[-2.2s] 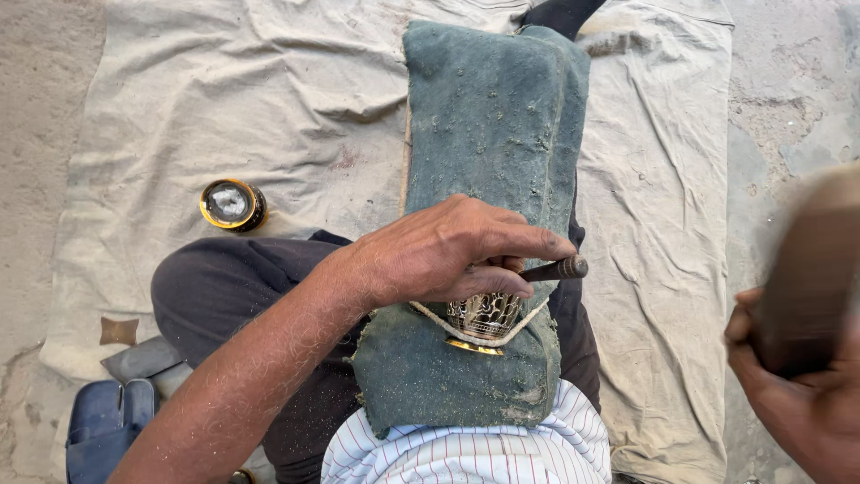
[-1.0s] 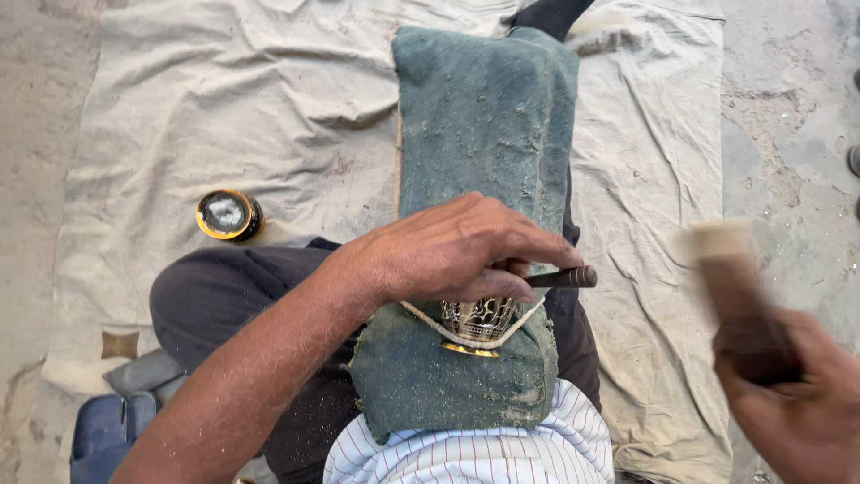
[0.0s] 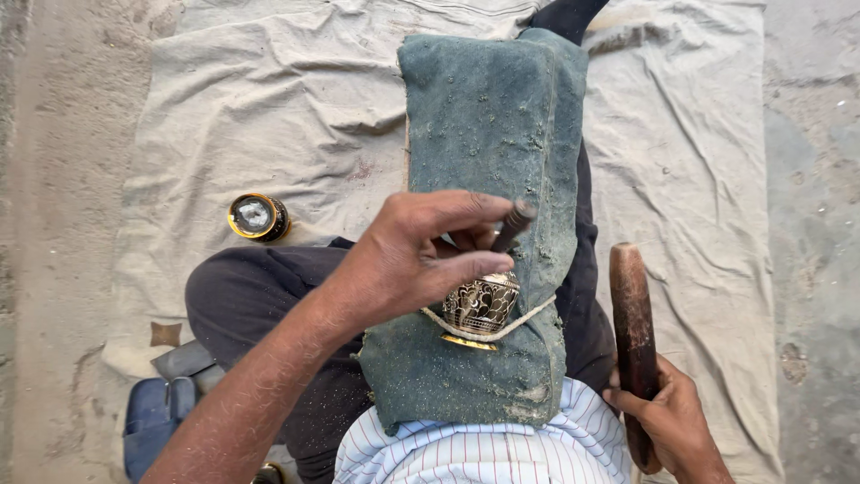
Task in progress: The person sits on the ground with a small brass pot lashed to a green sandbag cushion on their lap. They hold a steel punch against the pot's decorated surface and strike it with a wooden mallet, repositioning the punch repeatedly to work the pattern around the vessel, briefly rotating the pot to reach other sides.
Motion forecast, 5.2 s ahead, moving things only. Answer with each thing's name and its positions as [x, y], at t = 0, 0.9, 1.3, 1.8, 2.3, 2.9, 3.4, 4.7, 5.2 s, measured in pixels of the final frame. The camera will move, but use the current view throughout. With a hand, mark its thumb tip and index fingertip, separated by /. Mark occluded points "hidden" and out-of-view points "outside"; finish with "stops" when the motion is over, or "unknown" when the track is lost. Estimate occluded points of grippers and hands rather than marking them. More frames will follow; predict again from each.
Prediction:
wooden mallet: [634, 347] [700, 311] [651, 318] [662, 307] [674, 289] [636, 293] [748, 300] [672, 273] [639, 275]
steel punch: [511, 229] [576, 266] [580, 276] [578, 273] [573, 270] [569, 263] [568, 262] [557, 261] [553, 267]
left hand: [502, 274]/[519, 218] [559, 295]/[590, 255] [560, 294]/[589, 258] [555, 295]/[590, 257] [550, 294]/[582, 252] [547, 293]/[577, 246] [547, 288]/[578, 241] [536, 290]/[568, 235] [535, 290]/[563, 240]
right hand: [606, 393]/[614, 367] [629, 376]/[645, 347] [638, 364]/[648, 335] [637, 353]/[651, 322] [656, 344]/[670, 311] [655, 344]/[666, 307] [674, 317]/[700, 282] [676, 317]/[682, 276] [677, 320]/[685, 288]

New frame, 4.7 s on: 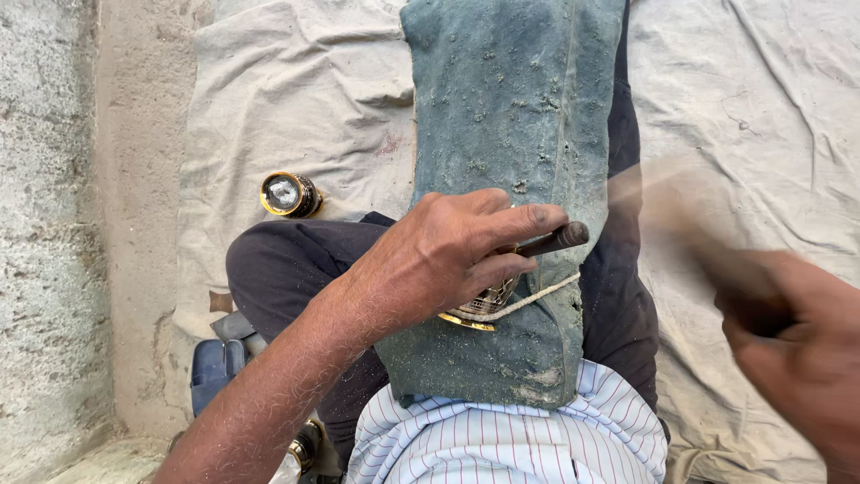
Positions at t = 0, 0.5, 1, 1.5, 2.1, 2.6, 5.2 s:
wooden mallet: [712, 253] [672, 255] [729, 239] [678, 246] outside [689, 221] hidden
steel punch: [551, 241] [547, 247] [560, 227] [563, 233] [528, 224] [552, 234] hidden
left hand: [528, 273]/[563, 212] [526, 273]/[557, 218] [540, 264]/[553, 219] [546, 266]/[568, 218] [534, 258]/[529, 210] [548, 262]/[545, 227] unknown
right hand: [714, 305]/[724, 258] [717, 308]/[729, 272] [706, 323]/[726, 294] [722, 326]/[732, 286] [745, 291]/[772, 254] [773, 299]/[776, 242] unknown

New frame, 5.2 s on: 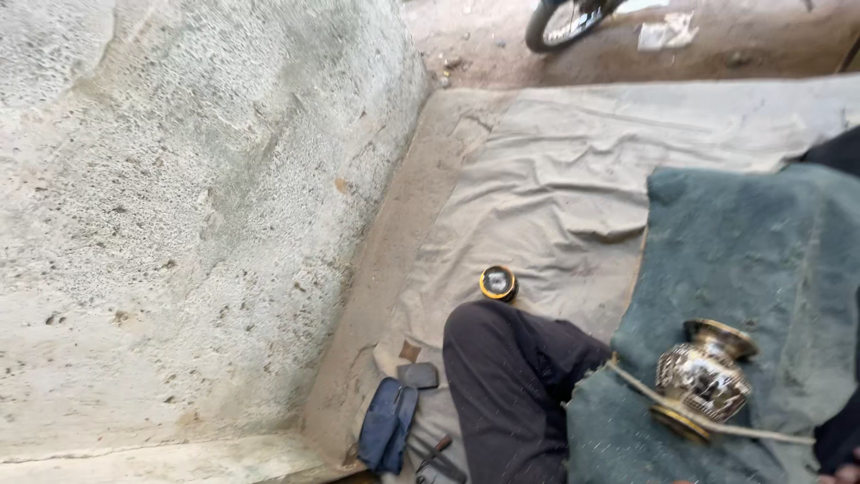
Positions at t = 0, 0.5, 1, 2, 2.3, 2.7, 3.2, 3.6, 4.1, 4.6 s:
steel punch: hidden hidden hidden [677, 332] [705, 335] [727, 341] [747, 343] [751, 363] [752, 350] [751, 347]

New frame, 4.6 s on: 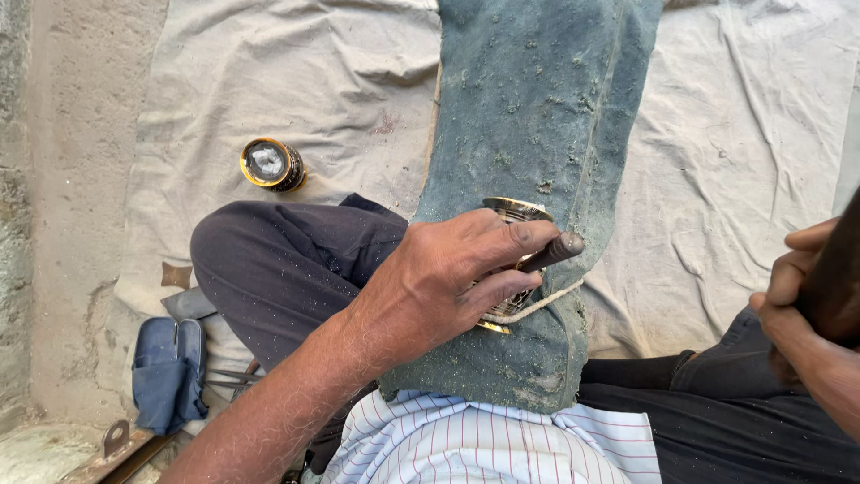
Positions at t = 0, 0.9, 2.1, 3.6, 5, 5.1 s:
wooden mallet: [833, 282] [824, 198] [845, 194] [812, 191] [650, 162] [648, 197]
steel punch: [551, 251] [542, 248] [531, 244] [496, 228] [486, 221] [485, 224]
left hand: [534, 288]/[553, 230] [529, 283]/[544, 222] [520, 280]/[532, 223] [506, 262]/[500, 210] [512, 253]/[495, 212] [511, 253]/[497, 209]
right hand: [751, 311]/[752, 265] [743, 286]/[758, 240] [765, 273]/[750, 278] [704, 294]/[729, 247] [765, 232]/[720, 174] [756, 229]/[717, 169]

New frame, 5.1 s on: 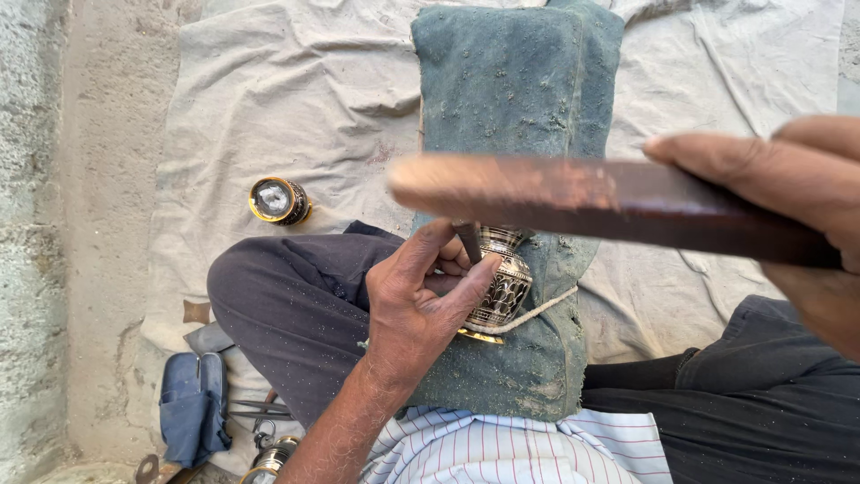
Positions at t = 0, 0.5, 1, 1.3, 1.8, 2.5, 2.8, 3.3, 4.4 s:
wooden mallet: [618, 204] [599, 149] [602, 198] [594, 192] [648, 119] [632, 157] [609, 199] [603, 143] [717, 284]
steel punch: [469, 242] [474, 237] [478, 239] [479, 237] [479, 239] [487, 238] [499, 245] [519, 242] [537, 281]
left hand: [496, 266]/[478, 227] [495, 262]/[479, 213] [496, 265]/[481, 221] [496, 265]/[482, 222] [496, 263]/[484, 221] [504, 274]/[488, 218] [512, 275]/[498, 230] [520, 281]/[511, 231] [519, 312]/[544, 255]
right hand: [720, 226]/[678, 173] [708, 216]/[662, 158] [693, 233]/[637, 154] [708, 235]/[652, 176] [675, 232]/[668, 191] [707, 263]/[721, 199] [706, 256]/[705, 213] [679, 249]/[694, 205] [730, 373]/[766, 330]

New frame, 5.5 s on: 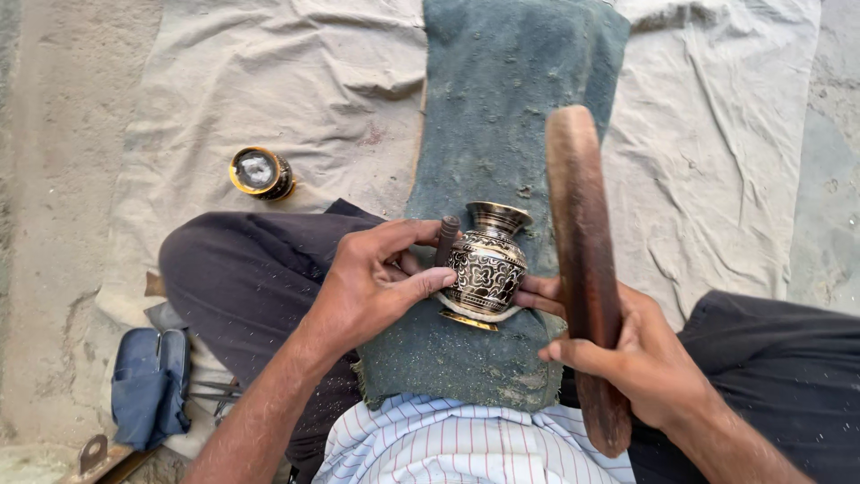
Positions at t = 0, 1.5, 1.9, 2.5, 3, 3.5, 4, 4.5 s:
wooden mallet: [586, 276] [732, 275] [692, 325] [766, 390] [806, 466] [732, 447] [728, 414] [682, 413]
steel punch: [446, 243] [580, 259] [526, 209] [541, 288] [538, 311] [532, 333] [542, 299] [548, 314]
left hand: [448, 279]/[449, 229] [551, 291]/[576, 254] [529, 262]/[540, 192] [510, 311]/[557, 269] [493, 330]/[559, 300] [494, 332]/[552, 325] [502, 328]/[561, 287] [501, 334]/[567, 305]
right hand: [559, 348]/[542, 283] [683, 380]/[713, 350] [648, 377]/[661, 346] [678, 412]/[688, 382] [644, 448]/[695, 425] [647, 464]/[679, 473] [648, 469]/[694, 441] [665, 473]/[708, 461]

